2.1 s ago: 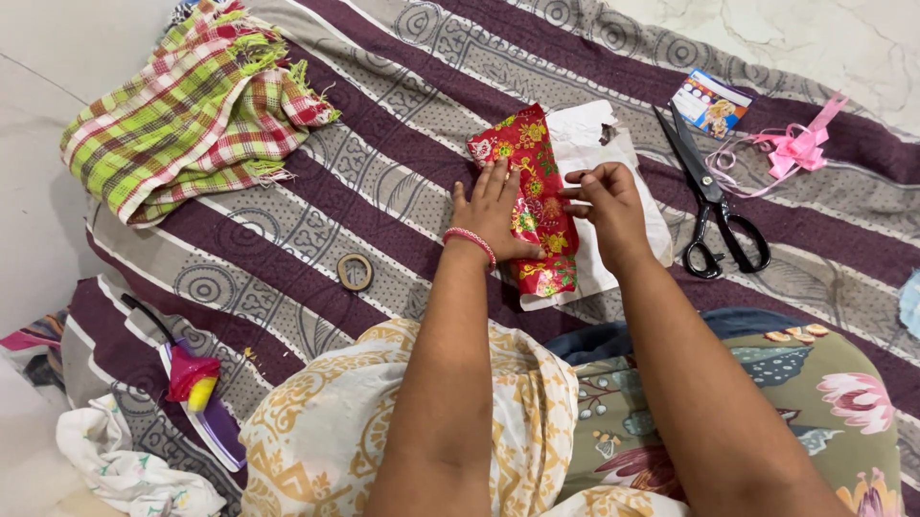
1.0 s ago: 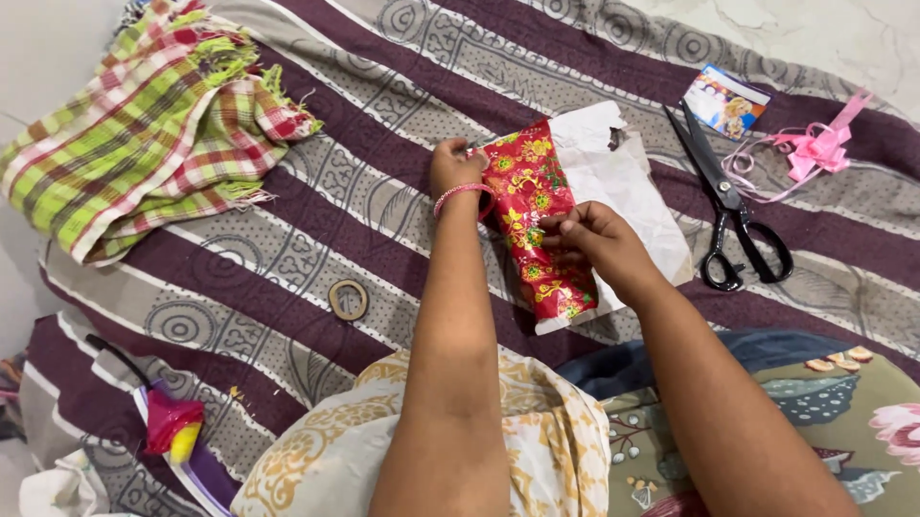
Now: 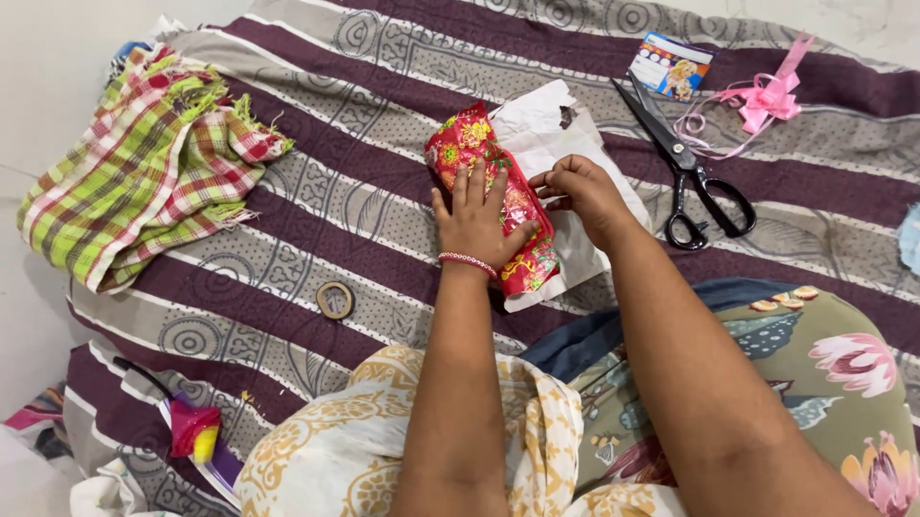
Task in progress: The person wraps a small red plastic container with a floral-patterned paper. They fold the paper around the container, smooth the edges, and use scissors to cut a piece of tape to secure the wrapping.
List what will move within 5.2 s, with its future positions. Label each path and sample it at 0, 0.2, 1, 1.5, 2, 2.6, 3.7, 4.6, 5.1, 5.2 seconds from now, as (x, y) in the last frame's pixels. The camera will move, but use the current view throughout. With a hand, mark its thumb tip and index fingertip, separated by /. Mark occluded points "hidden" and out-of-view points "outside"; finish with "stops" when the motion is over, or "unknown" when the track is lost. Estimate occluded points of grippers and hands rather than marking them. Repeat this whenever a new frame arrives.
red floral wrapping paper: (515, 198) (510, 200) (501, 211) stops
small red plastic container: (523, 194) (518, 198) (510, 203) (503, 210) hidden hidden hidden hidden hidden hidden
left hand: (534, 226)/(500, 168) (533, 230)/(491, 166) (535, 232)/(481, 169) (489, 214)/(427, 175) (492, 206)/(457, 170) (509, 205)/(486, 171) (504, 205)/(487, 171) (505, 204)/(495, 187) stops
right hand: (552, 175)/(554, 177) (544, 176)/(546, 180) (533, 178)/(531, 184) (530, 180)/(528, 183) (527, 186)/(530, 187) (524, 190)/(523, 195) (508, 177)/(511, 183) (506, 178)/(508, 185) (515, 186)/(508, 185) (521, 182)/(519, 169)

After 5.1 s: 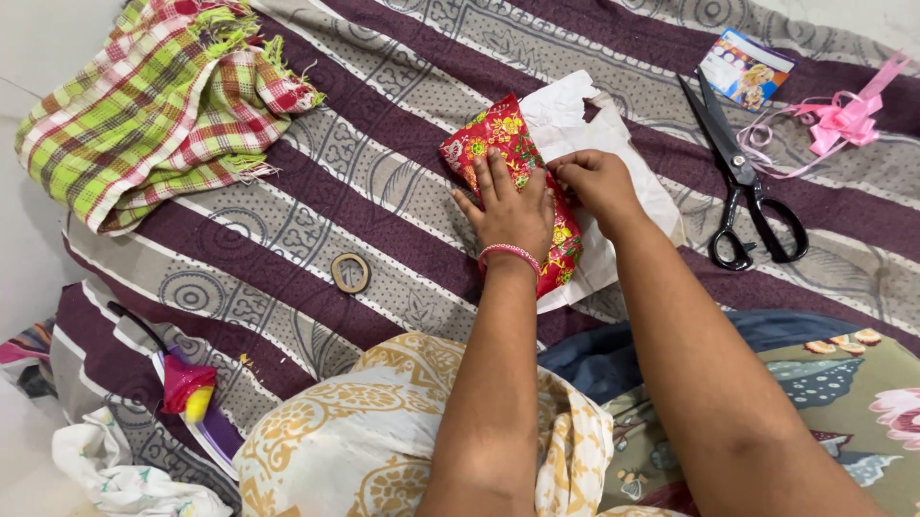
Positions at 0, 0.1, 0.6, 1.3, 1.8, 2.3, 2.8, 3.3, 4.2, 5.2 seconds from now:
red floral wrapping paper: (538, 194) (536, 193) (535, 190) (542, 191) (544, 177) stops
left hand: (545, 192)/(538, 172) (545, 191)/(537, 171) (541, 188)/(540, 178) (543, 183)/(539, 165) (510, 220)/(490, 207) (571, 304)/(532, 276) (549, 305)/(542, 297) (561, 249)/(494, 204) (585, 253)/(547, 236) (579, 232)/(557, 175)
right hand: (560, 171)/(552, 169) (568, 168)/(568, 154) (554, 177)/(542, 166) (556, 175)/(553, 185) (568, 244)/(586, 259) (588, 241)/(612, 208) (574, 259)/(544, 236) (594, 195)/(610, 163) (584, 204)/(586, 186) (623, 194)/(633, 179)

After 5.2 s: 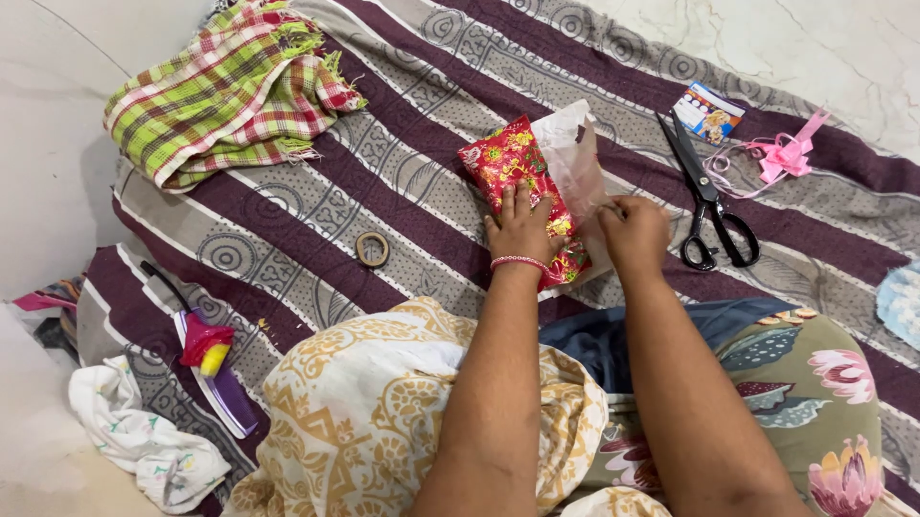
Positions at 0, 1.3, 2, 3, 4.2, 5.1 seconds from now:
red floral wrapping paper: (540, 195) (528, 198) (526, 198) (516, 212) (516, 201) (521, 193)
left hand: (564, 242)/(549, 195) (532, 205)/(519, 180) (524, 199)/(473, 167) (523, 203)/(499, 173) (509, 198)/(490, 190) (508, 212)/(501, 212)
right hand: (600, 211)/(609, 201) (551, 248)/(549, 239) (539, 260)/(538, 249) (501, 190)/(506, 161) (524, 225)/(529, 192) (522, 219)/(528, 219)

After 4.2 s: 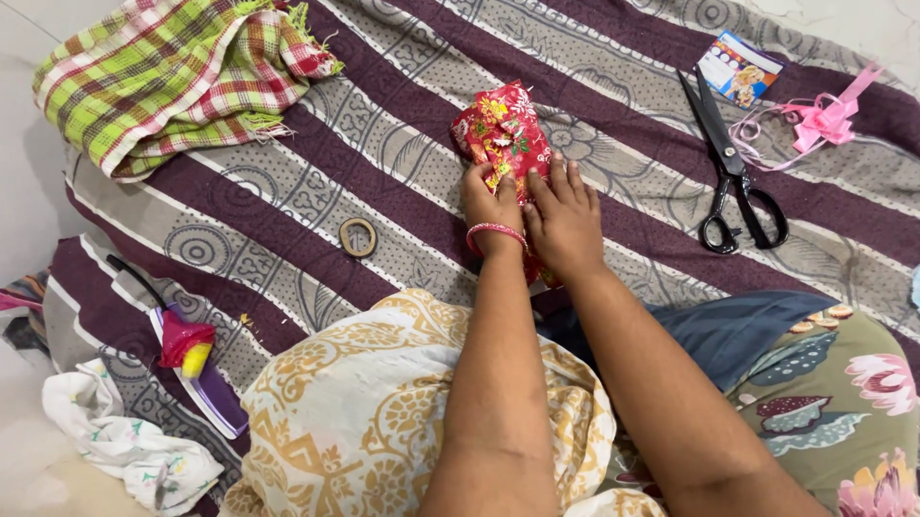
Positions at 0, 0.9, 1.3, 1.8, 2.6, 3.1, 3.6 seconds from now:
left hand: (509, 175)/(488, 167) (509, 191)/(501, 191) (517, 188)/(498, 198) (514, 195)/(499, 199) (515, 187)/(498, 196) stops
right hand: (527, 207)/(532, 169) (525, 201)/(532, 202) (525, 209)/(523, 202) (515, 170)/(507, 136) (525, 202)/(518, 174) (530, 210)/(524, 192) (711, 209)/(752, 171)

